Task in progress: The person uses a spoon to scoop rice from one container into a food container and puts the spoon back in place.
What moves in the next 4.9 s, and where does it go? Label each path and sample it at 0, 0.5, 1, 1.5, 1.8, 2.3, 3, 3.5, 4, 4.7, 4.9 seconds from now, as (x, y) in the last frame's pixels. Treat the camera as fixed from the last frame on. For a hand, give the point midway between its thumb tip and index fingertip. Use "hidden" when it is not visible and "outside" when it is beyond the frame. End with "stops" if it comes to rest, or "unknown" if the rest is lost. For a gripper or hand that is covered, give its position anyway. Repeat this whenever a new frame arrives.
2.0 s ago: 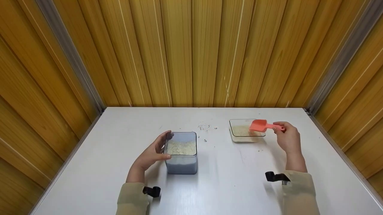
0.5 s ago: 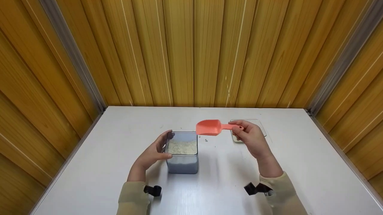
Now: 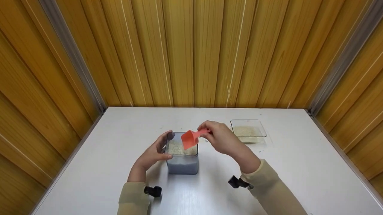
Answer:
pink plastic scoop: (193, 138) (189, 145) (191, 144) (191, 144) (188, 145) (185, 145) (185, 145) (188, 142) (191, 141) (203, 136) (211, 134)
right hand: (203, 137) (195, 144) (197, 142) (200, 143) (196, 144) (194, 145) (200, 143) (204, 142) (207, 141) (220, 137) (228, 136)

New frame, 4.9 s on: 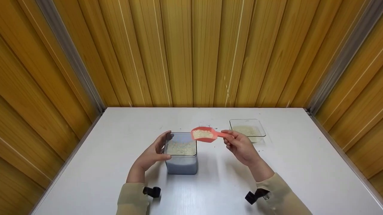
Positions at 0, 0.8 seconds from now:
pink plastic scoop: (209, 134) (249, 123)
right hand: (226, 136) (268, 127)

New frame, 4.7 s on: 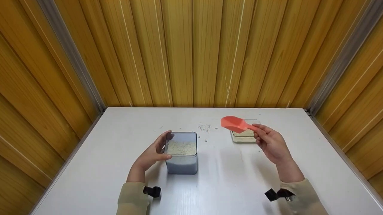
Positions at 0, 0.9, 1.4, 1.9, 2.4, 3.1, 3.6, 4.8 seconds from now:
pink plastic scoop: (239, 125) (204, 132) (192, 136) (187, 141) (184, 145) (182, 145) (183, 145) (188, 141)
right hand: (257, 129) (221, 131) (204, 134) (195, 140) (192, 145) (192, 143) (197, 142) (204, 142)

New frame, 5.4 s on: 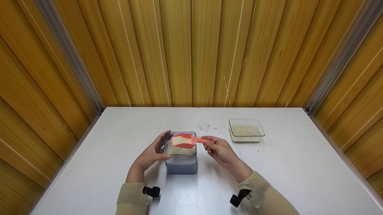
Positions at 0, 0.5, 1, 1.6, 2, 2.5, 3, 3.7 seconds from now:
pink plastic scoop: (189, 140) (195, 137) (222, 123) (248, 120) (252, 125) (257, 125) (267, 124) (260, 117)
right hand: (205, 142) (212, 138) (239, 126) (265, 123) (267, 126) (271, 126) (280, 126) (277, 121)

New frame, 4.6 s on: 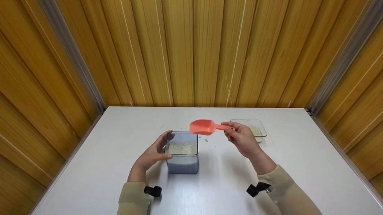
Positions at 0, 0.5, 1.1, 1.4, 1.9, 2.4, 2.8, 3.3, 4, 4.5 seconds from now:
pink plastic scoop: (208, 127) (189, 137) (188, 144) (188, 145) (186, 146) (183, 146) (183, 146) (185, 144) (188, 142) (189, 142)
right hand: (226, 129) (200, 136) (195, 142) (195, 144) (194, 144) (194, 143) (195, 142) (199, 142) (204, 141) (205, 142)

